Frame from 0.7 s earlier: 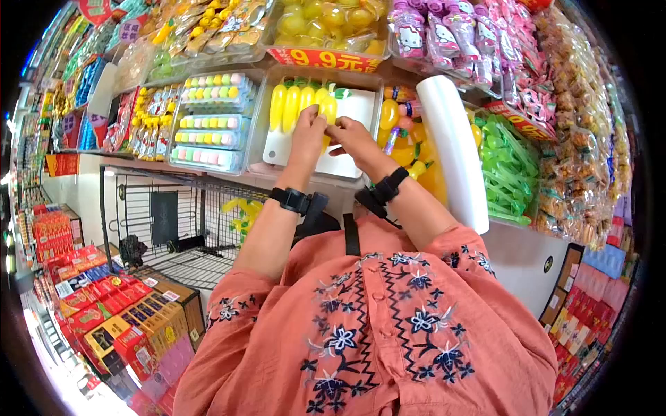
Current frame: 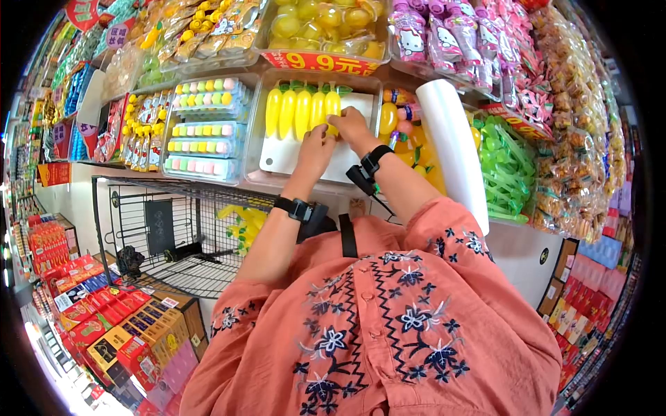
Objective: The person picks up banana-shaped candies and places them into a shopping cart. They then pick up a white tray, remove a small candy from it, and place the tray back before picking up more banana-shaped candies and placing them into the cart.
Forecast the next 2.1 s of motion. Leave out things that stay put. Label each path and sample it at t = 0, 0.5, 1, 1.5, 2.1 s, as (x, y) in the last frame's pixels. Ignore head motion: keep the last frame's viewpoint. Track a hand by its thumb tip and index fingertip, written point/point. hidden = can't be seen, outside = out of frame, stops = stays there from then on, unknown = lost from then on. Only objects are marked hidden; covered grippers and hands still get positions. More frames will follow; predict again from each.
left hand: (333, 136)/(324, 127) (336, 144)/(330, 127) (273, 159)/(264, 150) (214, 255)/(216, 254) (261, 228)/(265, 235)
right hand: (327, 116)/(337, 118) (331, 118)/(344, 119) (329, 113)/(334, 113) (263, 203)/(265, 205) (251, 219)/(255, 221)

